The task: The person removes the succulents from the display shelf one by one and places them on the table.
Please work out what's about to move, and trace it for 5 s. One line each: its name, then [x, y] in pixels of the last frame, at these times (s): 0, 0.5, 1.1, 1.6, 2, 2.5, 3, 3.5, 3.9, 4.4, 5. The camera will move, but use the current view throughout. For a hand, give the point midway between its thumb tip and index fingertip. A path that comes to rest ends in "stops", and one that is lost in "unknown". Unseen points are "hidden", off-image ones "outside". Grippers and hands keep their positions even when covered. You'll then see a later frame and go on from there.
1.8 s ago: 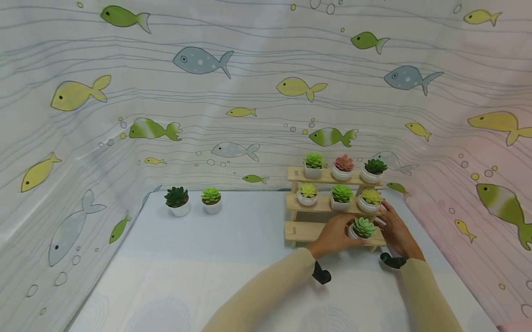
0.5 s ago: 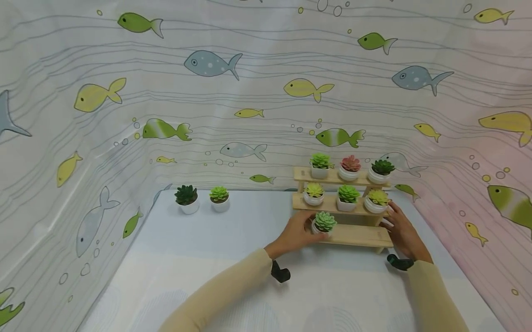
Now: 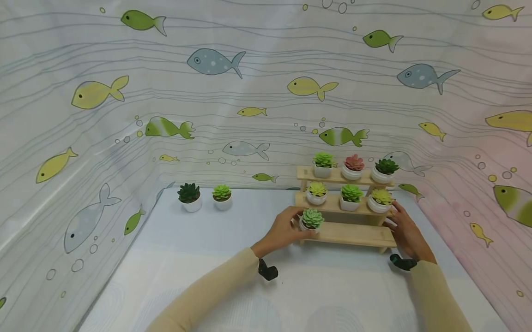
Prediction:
pale green succulent in white pot: [311, 221] [297, 219] [275, 211] [261, 204] [258, 203] [255, 201] stops
left hand: [308, 223] [293, 219] [271, 211] [258, 204] [255, 203] [252, 201] [251, 199] [252, 200] [251, 200] [247, 209] [265, 212]

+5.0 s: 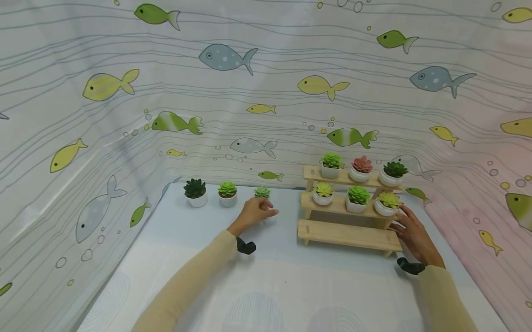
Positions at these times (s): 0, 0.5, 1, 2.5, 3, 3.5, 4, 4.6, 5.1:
yellow succulent in round white pot: [322, 193] [322, 193] [322, 193] [323, 193] [323, 193] [321, 194] [310, 194] [293, 195] [274, 197]
left hand: [270, 211] [287, 201] [299, 195] [320, 192] [320, 193] [319, 194] [307, 194] [289, 194] [270, 198]

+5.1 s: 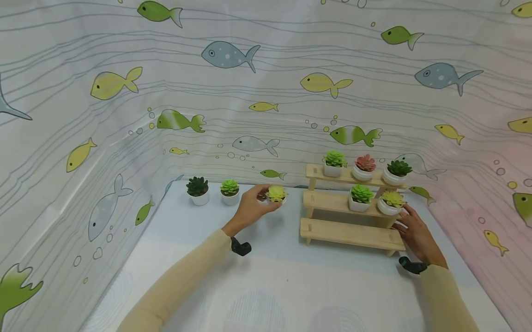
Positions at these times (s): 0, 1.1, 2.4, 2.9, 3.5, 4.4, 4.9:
yellow succulent in round white pot: [276, 196] [235, 200] [191, 213] [185, 217] stops
left hand: [272, 196] [230, 200] [185, 212] [179, 216] [178, 216] [177, 207] [187, 196]

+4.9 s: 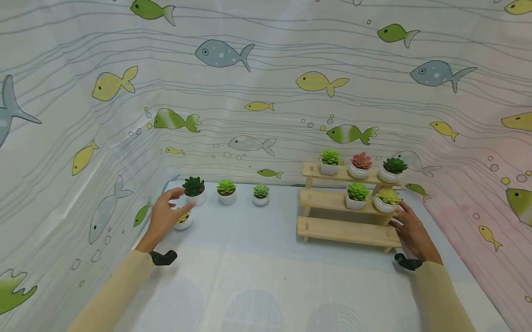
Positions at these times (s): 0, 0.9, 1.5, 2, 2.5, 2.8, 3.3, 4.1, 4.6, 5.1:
left hand: [183, 196] [239, 187] [270, 189] [295, 193] [316, 197] [328, 199] [337, 199] [349, 194] stops

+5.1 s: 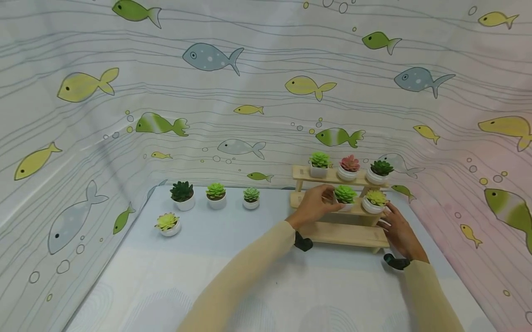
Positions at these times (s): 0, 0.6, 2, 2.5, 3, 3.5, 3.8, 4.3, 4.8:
bright green succulent in square white pot: [344, 197] [330, 195] [301, 203] [285, 200] [267, 202] [245, 211] [236, 212] [221, 217] [212, 219]
left hand: [336, 199] [323, 196] [292, 204] [275, 202] [257, 204] [236, 212] [226, 213] [212, 218] [203, 220]

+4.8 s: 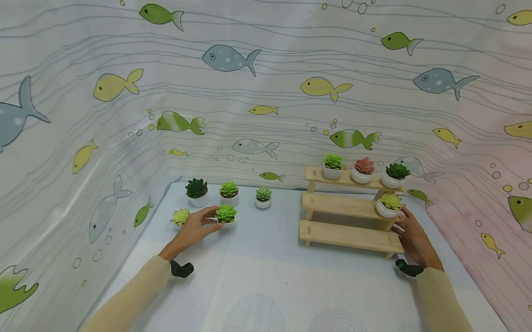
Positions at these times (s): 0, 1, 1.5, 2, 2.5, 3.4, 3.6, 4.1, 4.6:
left hand: [217, 217] [213, 218] [214, 217] [215, 206] [230, 199] [280, 200] [291, 200] [313, 200] [333, 201]

